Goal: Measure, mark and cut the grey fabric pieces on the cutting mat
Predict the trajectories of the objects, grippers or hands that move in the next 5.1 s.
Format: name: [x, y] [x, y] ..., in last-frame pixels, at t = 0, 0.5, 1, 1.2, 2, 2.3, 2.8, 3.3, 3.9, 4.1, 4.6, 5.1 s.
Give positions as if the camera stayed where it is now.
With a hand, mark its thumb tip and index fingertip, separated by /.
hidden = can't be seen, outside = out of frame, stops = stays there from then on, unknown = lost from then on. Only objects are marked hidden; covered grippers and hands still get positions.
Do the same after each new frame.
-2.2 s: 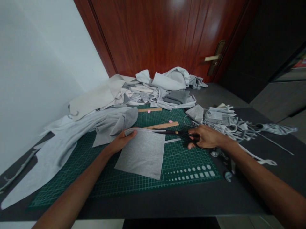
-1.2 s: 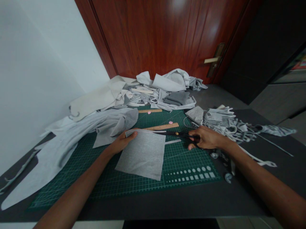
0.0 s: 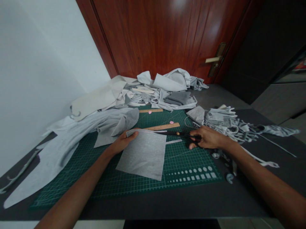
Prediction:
square grey fabric piece: [144, 155] [144, 155] [144, 155] [144, 155] [144, 155] [144, 155] [143, 155] [143, 155] [148, 162] stops
black scissors: [178, 134] [178, 134] [178, 134] [178, 134] [178, 133] [178, 134] [178, 134] [179, 135] [177, 138] stops
left hand: [140, 132]/[143, 133] [140, 133]/[143, 133] [140, 133]/[143, 133] [140, 132]/[143, 133] [140, 132]/[143, 133] [140, 132]/[144, 133] [140, 132]/[143, 133] [140, 133]/[144, 133] [146, 137]/[148, 139] stops
right hand: [189, 147]/[196, 143] [190, 145]/[197, 143] [189, 146]/[197, 143] [189, 146]/[197, 143] [191, 144]/[198, 143] [189, 145]/[198, 143] [190, 146]/[199, 144] [189, 151]/[197, 145] [188, 154]/[194, 146] stops

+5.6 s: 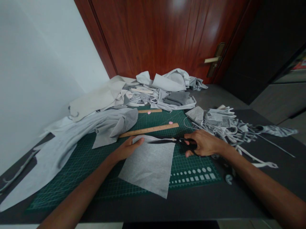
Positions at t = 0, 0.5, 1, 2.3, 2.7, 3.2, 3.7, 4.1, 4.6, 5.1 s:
right hand: [184, 156]/[189, 146] [184, 155]/[190, 146] [184, 154]/[190, 145] [183, 152]/[191, 146] [183, 152]/[190, 145] stops

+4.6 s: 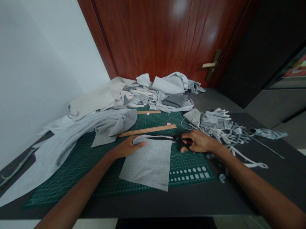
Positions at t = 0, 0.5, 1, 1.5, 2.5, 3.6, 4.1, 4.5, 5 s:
right hand: [181, 150]/[188, 146] [181, 150]/[188, 146] [181, 149]/[188, 146] [180, 150]/[187, 146] [182, 147]/[187, 146] [185, 145]/[188, 146] [185, 145]/[189, 146] [183, 147]/[189, 146] [183, 148]/[189, 146]

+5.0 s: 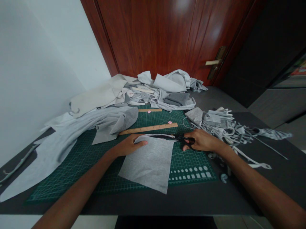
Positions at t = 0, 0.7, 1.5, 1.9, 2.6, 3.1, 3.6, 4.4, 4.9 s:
right hand: [184, 147]/[190, 145] [183, 150]/[192, 147] [184, 149]/[192, 147] [185, 147]/[192, 147] [186, 146]/[192, 147] [189, 145]/[192, 147] stops

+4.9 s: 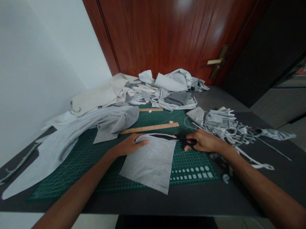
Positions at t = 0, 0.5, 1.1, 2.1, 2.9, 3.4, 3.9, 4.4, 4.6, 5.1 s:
square grey fabric piece: [150, 163] [150, 163] [150, 163] [152, 178] [152, 177] [153, 180] stops
black scissors: [175, 137] [175, 137] [176, 139] [172, 141] [169, 142] stops
left hand: [149, 141]/[150, 139] [149, 141]/[150, 138] [149, 141]/[150, 138] [152, 149]/[149, 146] [153, 148]/[148, 148] [153, 150]/[151, 148] stops
right hand: [192, 145]/[193, 148] [191, 145]/[193, 148] [185, 154]/[194, 148] [183, 158]/[188, 149] [182, 157]/[186, 150] stops

